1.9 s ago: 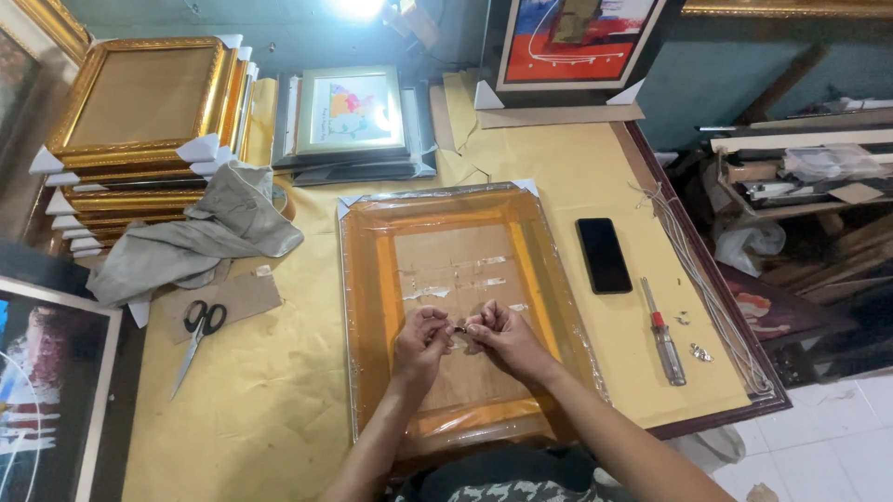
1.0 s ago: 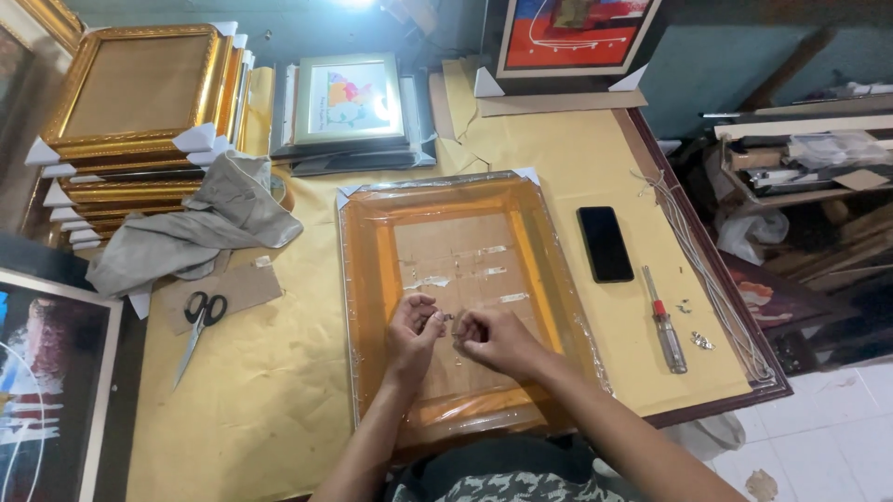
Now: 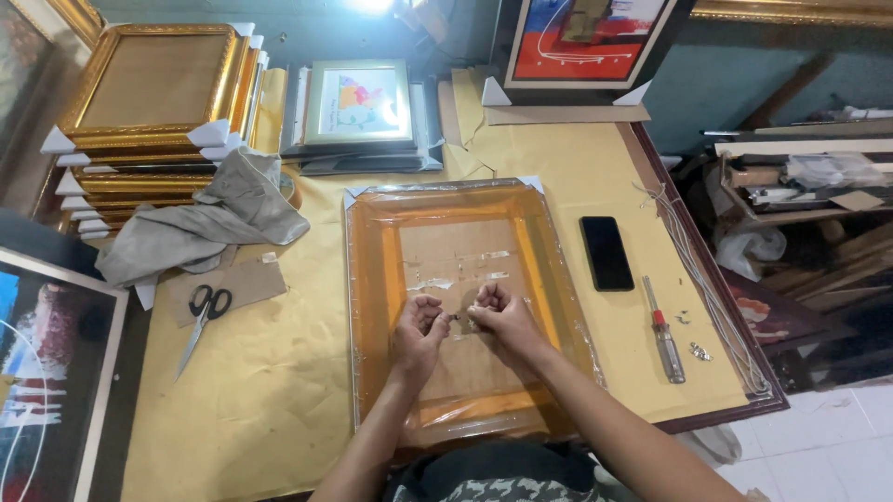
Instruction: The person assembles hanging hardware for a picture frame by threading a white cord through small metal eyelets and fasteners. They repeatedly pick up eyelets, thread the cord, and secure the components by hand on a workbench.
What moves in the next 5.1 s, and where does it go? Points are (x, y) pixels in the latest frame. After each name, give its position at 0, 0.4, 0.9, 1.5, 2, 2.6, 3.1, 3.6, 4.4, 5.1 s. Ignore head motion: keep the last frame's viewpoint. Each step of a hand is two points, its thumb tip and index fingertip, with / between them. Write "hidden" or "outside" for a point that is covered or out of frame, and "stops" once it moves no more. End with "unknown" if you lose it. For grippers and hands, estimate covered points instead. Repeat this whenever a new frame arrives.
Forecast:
left hand: (444, 315)/(436, 302) (448, 316)/(443, 303) (449, 315)/(444, 302) (447, 315)/(440, 302) (450, 317)/(440, 307) (467, 327)/(444, 306) (466, 334)/(448, 307) (460, 338)/(452, 294) (465, 340)/(451, 307) (464, 340)/(447, 304)
right hand: (465, 310)/(476, 299) (472, 320)/(482, 308) (469, 321)/(476, 291) (462, 320)/(469, 291) (462, 321)/(464, 297) (463, 323)/(471, 313) (465, 323)/(484, 320) (461, 326)/(487, 324) (464, 326)/(484, 333) (464, 327)/(489, 332)

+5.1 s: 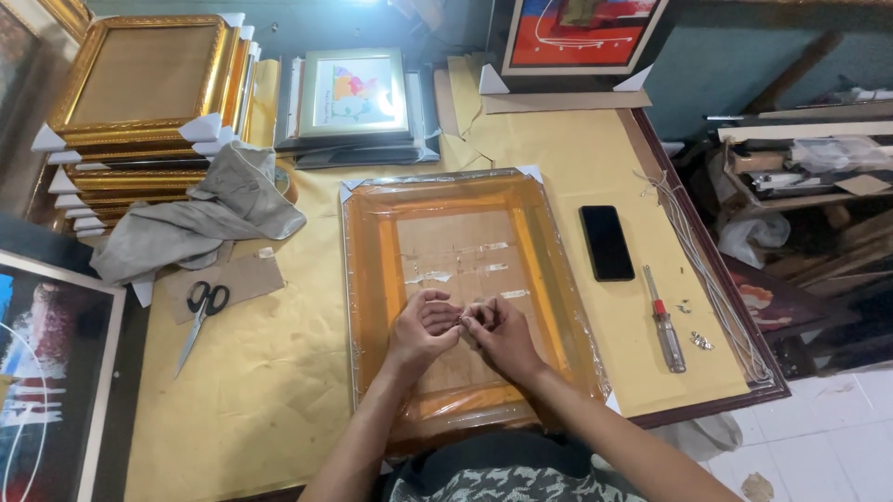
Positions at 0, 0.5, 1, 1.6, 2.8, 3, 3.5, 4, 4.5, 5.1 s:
left hand: (463, 333)/(446, 297) (457, 331)/(446, 296) (465, 338)/(450, 300) (465, 334)/(452, 298) (462, 312)/(467, 308) (457, 319)/(460, 299) (454, 317)/(453, 297) (456, 319)/(448, 292) (463, 333)/(451, 293) (455, 323)/(438, 304)
right hand: (464, 320)/(488, 324) (465, 318)/(488, 322) (464, 320)/(489, 323) (463, 321)/(489, 325) (475, 305)/(493, 306) (467, 309)/(486, 308) (465, 312)/(485, 306) (464, 319)/(487, 311) (464, 321)/(487, 312) (464, 325)/(486, 325)

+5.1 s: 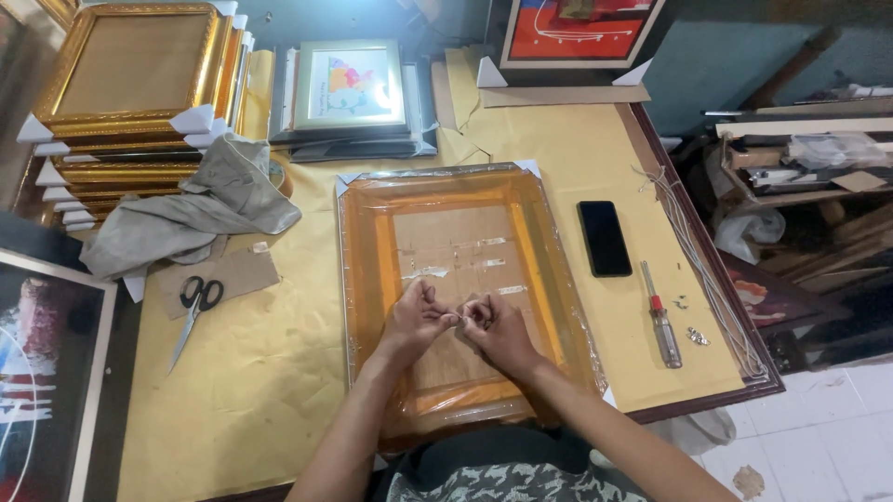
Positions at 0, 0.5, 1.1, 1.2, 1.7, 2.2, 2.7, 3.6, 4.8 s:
small metal eyelet hanger: (460, 318) (459, 314) (456, 310) (457, 309) (461, 297) (621, 303) (732, 335) (717, 330) hidden
left hand: (452, 319)/(436, 300) (455, 315)/(424, 295) (453, 312)/(434, 297) (454, 311)/(434, 295) (453, 299)/(440, 284) (456, 314)/(450, 296) (686, 369)/(692, 345) (709, 362)/(713, 336) (364, 352)/(334, 341)
right hand: (462, 321)/(484, 321) (463, 317)/(453, 307) (463, 308)/(459, 317) (464, 307)/(460, 317) (468, 299)/(463, 304) (630, 304)/(620, 305) (742, 335)/(734, 335) (727, 333)/(719, 333) (561, 330)/(568, 308)

